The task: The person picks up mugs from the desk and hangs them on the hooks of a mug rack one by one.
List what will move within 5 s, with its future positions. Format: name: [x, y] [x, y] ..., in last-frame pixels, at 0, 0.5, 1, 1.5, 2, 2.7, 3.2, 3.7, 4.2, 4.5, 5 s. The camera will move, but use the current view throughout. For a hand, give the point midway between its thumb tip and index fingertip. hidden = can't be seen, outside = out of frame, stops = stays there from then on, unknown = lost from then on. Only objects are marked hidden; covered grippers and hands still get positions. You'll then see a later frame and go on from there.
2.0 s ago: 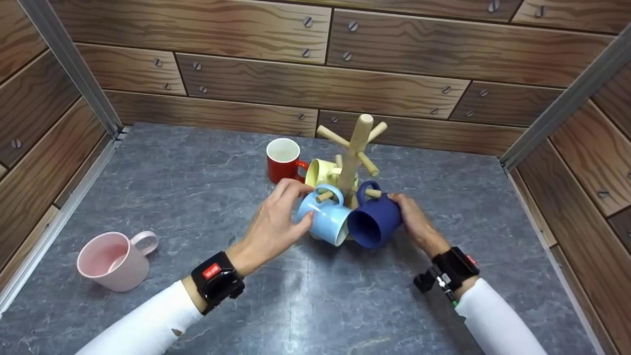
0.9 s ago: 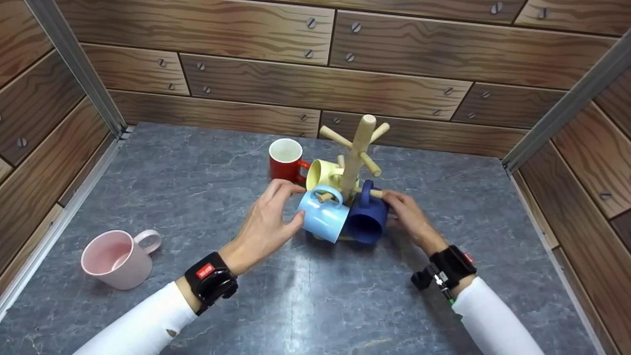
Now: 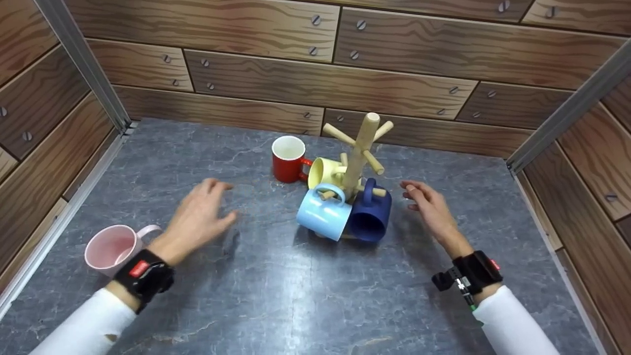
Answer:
pink mug: [115, 249] [115, 249] [129, 263] [146, 249] [181, 226] [241, 211] [291, 219] [320, 230] [335, 229] [346, 220] [362, 208]
left hand: [246, 205] [194, 217] [168, 235] [174, 240] [205, 220] [257, 206] [302, 211] [327, 220] [345, 219] [352, 208] [365, 194]
right hand: [411, 188] [415, 186] [412, 187] [414, 187] [417, 187] [424, 186] [411, 195] [379, 214] [369, 210] [377, 203] [393, 189]

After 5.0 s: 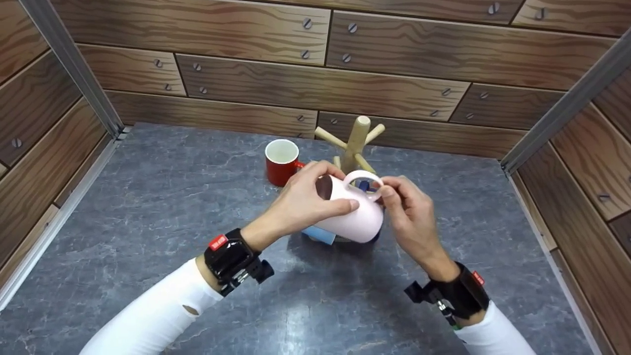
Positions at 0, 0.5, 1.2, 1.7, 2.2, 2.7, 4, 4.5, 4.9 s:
pink mug: [352, 212] [357, 203] [351, 196] [353, 195] [354, 195] [355, 196] [365, 203] [360, 208] [350, 200]
wooden mug rack: [352, 156] [352, 156] [352, 156] [352, 156] [352, 156] [352, 156] [350, 137] [357, 142] [362, 148]
left hand: [357, 197] [360, 187] [354, 178] [353, 175] [348, 171] [354, 164] [384, 182] [377, 185] [365, 182]
right hand: [385, 192] [390, 181] [384, 175] [383, 171] [388, 167] [402, 149] [371, 129] [376, 132] [383, 134]

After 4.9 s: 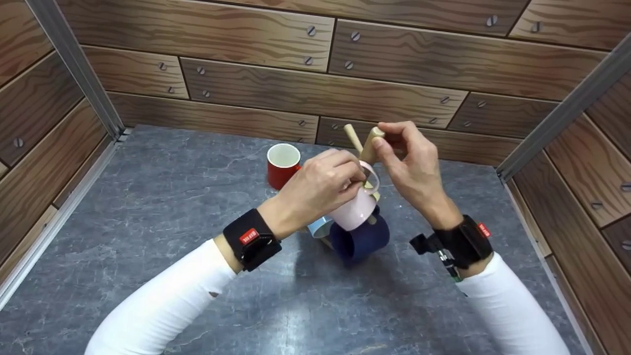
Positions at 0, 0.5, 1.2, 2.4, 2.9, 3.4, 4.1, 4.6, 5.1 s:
dark blue mug: [360, 239] [353, 239] [332, 233] [336, 225] stops
pink mug: [353, 204] [349, 193] [340, 172] [340, 164] stops
red mug: [283, 166] [283, 166] [283, 166] [283, 166] [283, 166] [305, 170] [297, 175] [287, 162] [288, 172]
wooden mug rack: [369, 153] [375, 164] [369, 180] [370, 174] stops
left hand: [368, 186] [363, 176] [355, 157] [299, 164] [312, 167] [306, 176] [298, 176] [287, 159] [279, 164]
right hand: [385, 140] [393, 143] [393, 145] [436, 171] [441, 195] [436, 199] [429, 199] stops

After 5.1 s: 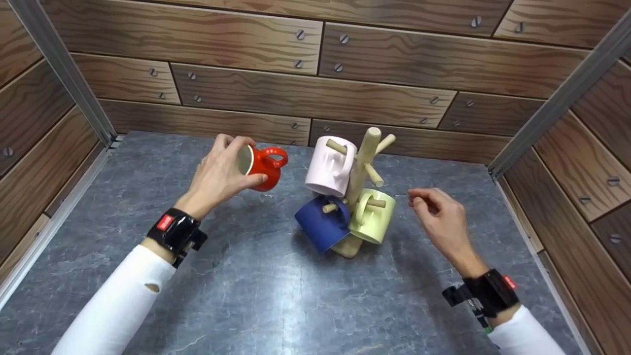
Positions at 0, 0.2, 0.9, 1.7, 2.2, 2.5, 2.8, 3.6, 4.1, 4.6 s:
red mug: [260, 168] [261, 171] [266, 207] [313, 233] [327, 237] [335, 238] [344, 237] [353, 223] [352, 216] [349, 208]
left hand: [271, 166] [272, 169] [290, 197] [324, 219] [335, 222] [343, 222] [349, 217] [353, 206] stops
right hand: [419, 199] [416, 202] [409, 207] [384, 221] [372, 223] [371, 223] [378, 218] [396, 199] [394, 191] [392, 185]

